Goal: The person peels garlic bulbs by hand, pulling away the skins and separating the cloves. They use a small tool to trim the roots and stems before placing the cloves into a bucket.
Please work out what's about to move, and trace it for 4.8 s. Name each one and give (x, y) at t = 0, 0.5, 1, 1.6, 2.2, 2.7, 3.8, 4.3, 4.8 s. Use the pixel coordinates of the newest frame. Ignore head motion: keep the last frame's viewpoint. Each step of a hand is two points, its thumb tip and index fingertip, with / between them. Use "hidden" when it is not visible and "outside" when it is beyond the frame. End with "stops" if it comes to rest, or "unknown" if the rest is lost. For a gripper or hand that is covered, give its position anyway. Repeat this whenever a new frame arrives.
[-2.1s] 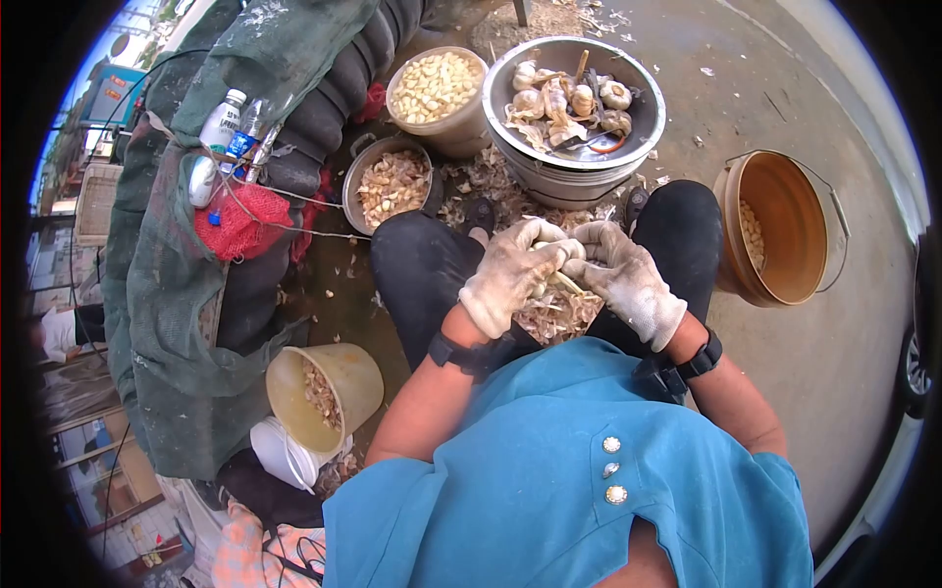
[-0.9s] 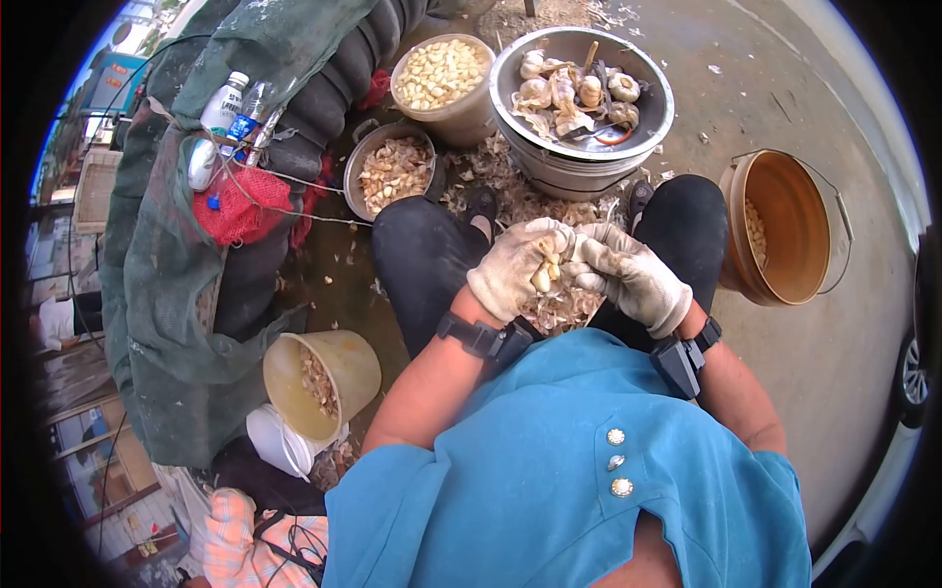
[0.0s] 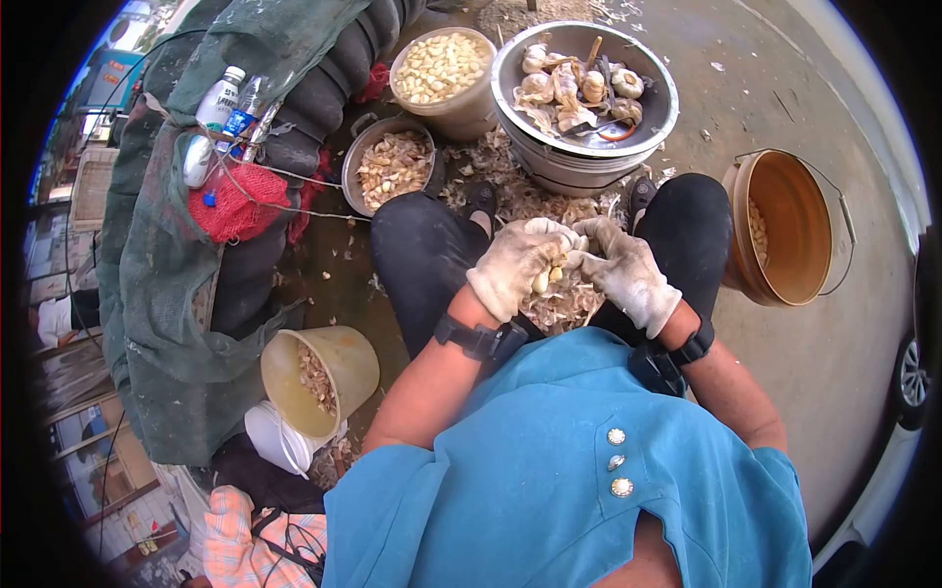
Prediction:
garlic bulb with long stem: (548, 273) (543, 267) (553, 272) (553, 284) (527, 291) (543, 307) (518, 291) stops
garlic clove: hidden hidden hidden hidden (570, 270) (568, 268) (559, 266) (565, 255) (561, 243)
left hand: (569, 239)/(574, 247) (566, 269)/(561, 260) (563, 257)/(561, 252) (566, 270)/(572, 259) (544, 289)/(543, 272) (556, 293)/(566, 285) (536, 294)/(538, 264) (542, 281)/(553, 260) (544, 275)/(551, 249)
right hand: (569, 259)/(575, 231) (589, 242)/(573, 237) (604, 229)/(588, 235) (584, 237)/(582, 236) (589, 252)/(567, 253) (589, 255)/(570, 250) (552, 281)/(553, 239) (555, 277)/(561, 238) (549, 260)/(556, 238)

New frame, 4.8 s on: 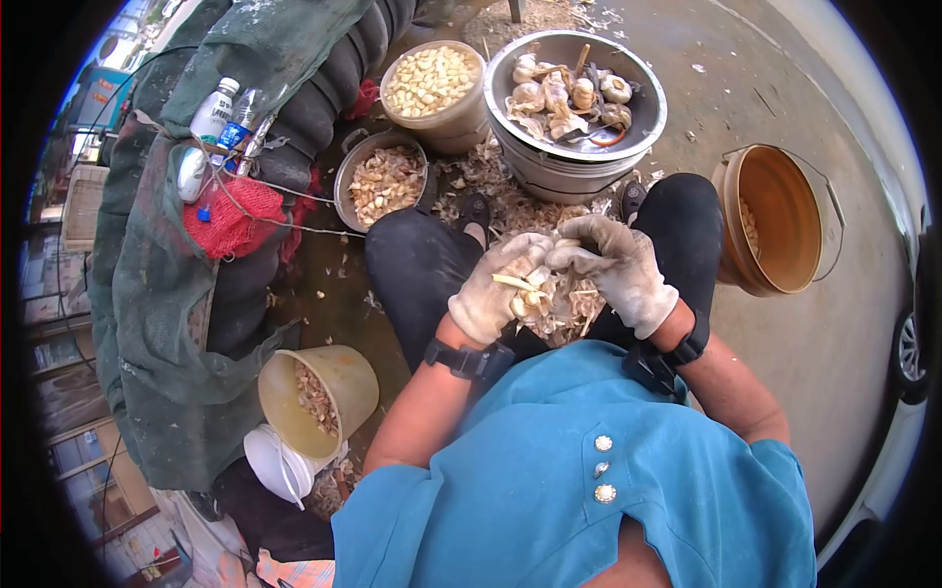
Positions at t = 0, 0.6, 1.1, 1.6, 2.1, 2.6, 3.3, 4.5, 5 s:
garlic bulb with long stem: (528, 295) (521, 273) (525, 250) (519, 246) (516, 247) (516, 256) (528, 245) (503, 256) (510, 267)
garlic clove: (567, 244) (556, 231) (566, 211) (345, 137) hidden hidden hidden hidden hidden
left hand: (550, 277)/(557, 251) (528, 235)/(542, 237) (537, 254)/(547, 242) (529, 247)/(525, 221) (525, 235)/(508, 206) (524, 237)/(506, 202) (480, 198)/(498, 179) (477, 215)/(504, 225) (496, 222)/(516, 220)
right hand: (557, 261)/(561, 240) (552, 241)/(555, 224) (558, 207)/(567, 205) (465, 147)/(469, 153) (522, 249)/(536, 250) (534, 239)/(536, 249) (537, 258)/(527, 238) (522, 251)/(526, 253) (565, 210)/(544, 252)

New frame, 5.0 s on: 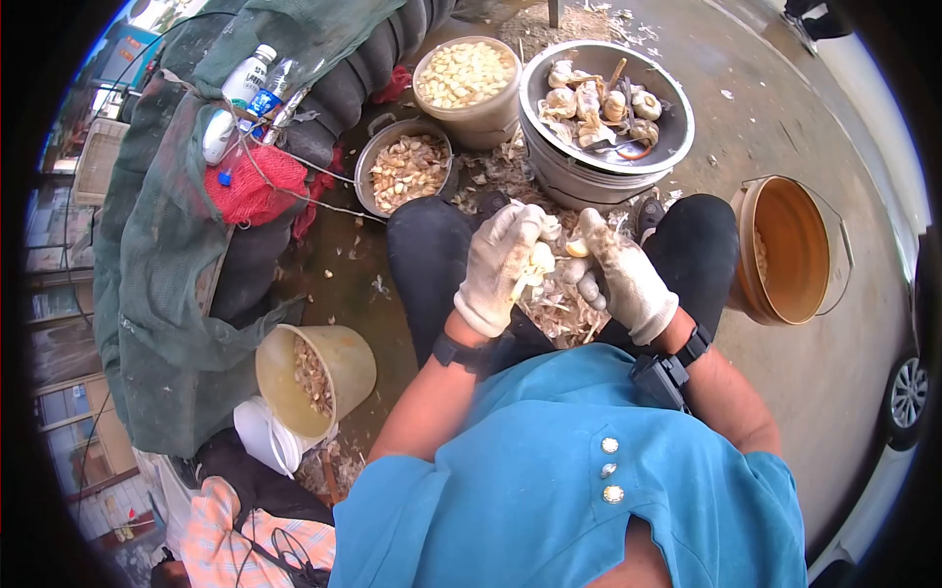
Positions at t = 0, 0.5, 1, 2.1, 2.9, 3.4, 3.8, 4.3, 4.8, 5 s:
garlic bulb with long stem: (534, 265) (555, 293) (565, 294) (545, 267) (542, 268) (549, 275) (554, 280) (579, 285) (576, 278) (568, 271)
garlic clove: (575, 248) (589, 259) (588, 267) hidden hidden hidden hidden hidden hidden hidden
left hand: (526, 219)/(545, 220) (580, 277)/(582, 264) (579, 258)/(578, 255) (553, 248)/(555, 227) (525, 224)/(546, 225) (546, 238)/(549, 238) (548, 232)/(570, 241) (585, 247)/(593, 239) (564, 229)/(586, 246) (548, 210)/(579, 238)
right hand: (593, 216)/(567, 254) (597, 219)/(576, 268) (595, 230)/(584, 275) (550, 268)/(565, 259) (571, 246)/(561, 257) (585, 250)/(569, 267) (646, 229)/(614, 258) (788, 222)/(782, 223) (577, 283)/(582, 249) (576, 268)/(576, 247)

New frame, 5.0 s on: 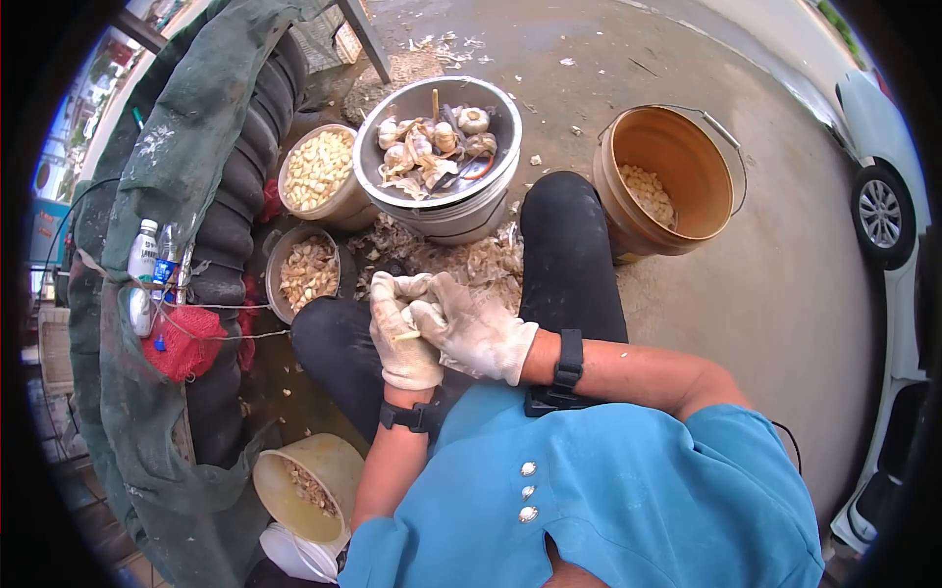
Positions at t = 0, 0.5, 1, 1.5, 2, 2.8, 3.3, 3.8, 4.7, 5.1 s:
garlic bulb with long stem: (418, 319) (415, 316) (404, 324) (400, 326) (394, 324) (430, 346) (415, 339) (422, 331) (403, 331) (401, 330)
garlic clove: hidden hidden hidden hidden hidden (438, 307) (464, 272) (632, 178) hidden hidden
left hand: (378, 278)/(418, 286) (372, 272)/(401, 289) (360, 279)/(390, 291) (351, 280)/(383, 291) (353, 281)/(382, 290) (440, 308)/(446, 308) (393, 293)/(418, 294) (374, 279)/(420, 272) (360, 286)/(396, 294) (349, 292)/(384, 288)
right hand: (419, 315)/(417, 295) (409, 311)/(428, 297) (418, 297)/(419, 309) (427, 303)/(425, 312) (447, 279)/(427, 288) (441, 283)/(440, 302) (478, 240)/(459, 278) (609, 165)/(582, 182) (418, 318)/(422, 311) (416, 315)/(417, 310)

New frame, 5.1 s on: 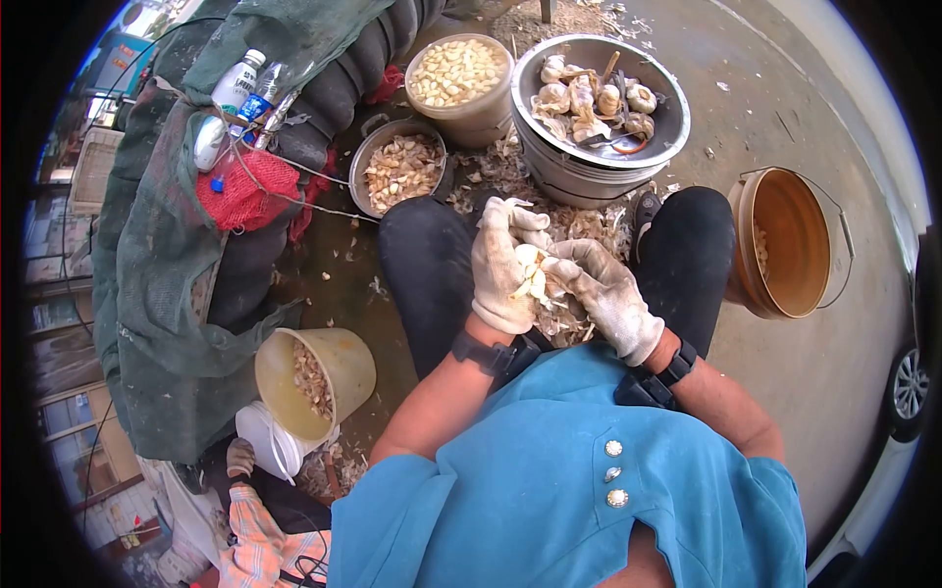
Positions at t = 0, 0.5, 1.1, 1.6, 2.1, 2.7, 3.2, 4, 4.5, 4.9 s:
garlic bulb with long stem: (531, 272) (544, 275) (542, 275) (532, 271) (547, 303) (550, 295) (545, 289) (550, 273) (559, 243) (552, 219)
garlic clove: hidden hidden hidden hidden (575, 249) (569, 243) (573, 237) (575, 225) (582, 209) (571, 177)
left hand: (494, 208)/(532, 221) (538, 244)/(543, 232) (533, 241)/(534, 226) (494, 210)/(532, 223) (567, 251)/(571, 253) (567, 248)/(573, 251) (566, 238)/(579, 241) (557, 226)/(576, 227) (573, 218)/(579, 215) (551, 169)/(565, 164)
right hand: (558, 264)/(552, 257) (565, 257)/(558, 271) (552, 265)/(559, 262) (585, 244)/(564, 255) (594, 235)/(577, 244) (585, 245)/(583, 256) (589, 240)/(584, 247) (592, 219)/(581, 237) (594, 210)/(584, 220) (588, 189)/(591, 211)

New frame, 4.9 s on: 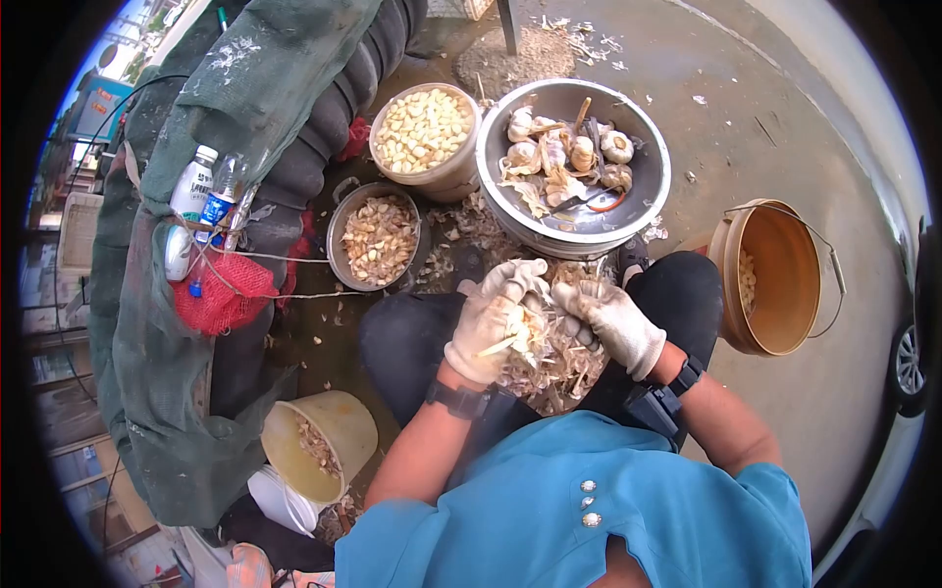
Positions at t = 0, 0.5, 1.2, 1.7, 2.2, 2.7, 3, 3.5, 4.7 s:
garlic bulb with long stem: (524, 332) (514, 329) (522, 315) (530, 299) (528, 300) (513, 336) (507, 375) (509, 395) (513, 400)
garlic clove: (542, 282) (541, 274) (537, 263) (545, 254) (540, 249) (524, 273) (526, 313) (529, 342) (537, 348)
small dark trimming tool: (592, 131) (592, 131) (592, 131) (589, 123) (606, 107) (546, 275) (541, 317) (539, 343) (550, 338)
left hand: (520, 280)/(535, 267) (513, 275)/(533, 267) (524, 271)/(537, 262) (535, 264)/(544, 258) (531, 259)/(540, 253) (514, 287)/(519, 274) (513, 324)/(520, 309) (515, 352)/(523, 336) (533, 356)/(542, 340)
right hand: (560, 293)/(565, 313) (554, 279)/(559, 294) (616, 150)/(629, 150) (584, 129)/(599, 120) (594, 115)/(603, 117) (556, 278)/(549, 272) (545, 336)/(540, 326) (543, 362)/(540, 355) (560, 355)/(561, 342)

